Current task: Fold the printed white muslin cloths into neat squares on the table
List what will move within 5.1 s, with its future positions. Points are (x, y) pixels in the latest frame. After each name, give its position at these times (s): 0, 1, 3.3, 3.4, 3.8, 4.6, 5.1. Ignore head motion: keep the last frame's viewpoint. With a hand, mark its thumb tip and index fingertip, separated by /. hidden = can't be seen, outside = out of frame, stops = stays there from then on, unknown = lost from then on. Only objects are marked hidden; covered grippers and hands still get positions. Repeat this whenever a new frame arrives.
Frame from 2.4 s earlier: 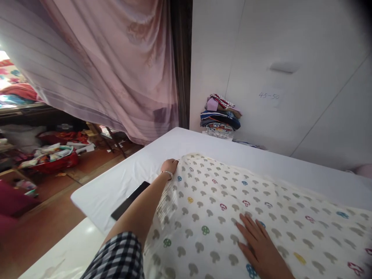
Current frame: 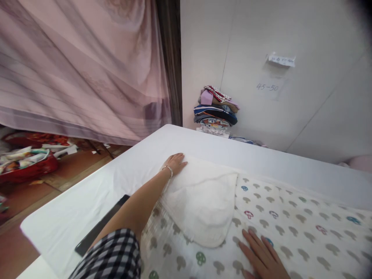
white muslin cloth with mushroom print: (267, 226) (282, 238) (245, 227) (247, 227) (248, 227) (257, 227) (261, 230)
left hand: (186, 162)/(185, 156) (182, 175)/(183, 178) unknown
right hand: (246, 267)/(238, 244) (247, 270)/(238, 243) (272, 178)/(269, 175) (263, 176)/(261, 175) (252, 172)/(250, 174) (253, 170)/(253, 169) (323, 193)/(315, 190)

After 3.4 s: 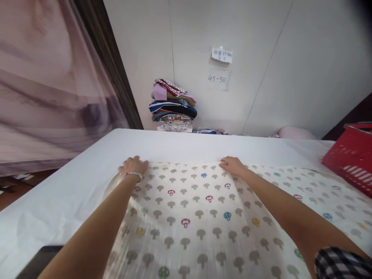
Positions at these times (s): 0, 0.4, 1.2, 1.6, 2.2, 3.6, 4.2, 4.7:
white muslin cloth with mushroom print: (214, 217) (215, 217) (222, 213) (227, 212) (228, 212) (239, 209) (238, 208) (241, 209)
left hand: (146, 161)/(140, 159) (187, 165)/(188, 164) (209, 173)/(205, 164) unknown
right hand: (221, 164)/(221, 163) (213, 163)/(212, 165) (213, 161)/(213, 160) (263, 164)/(259, 164) (268, 162)/(264, 161) (320, 173)/(319, 169) (310, 169)/(310, 166) outside

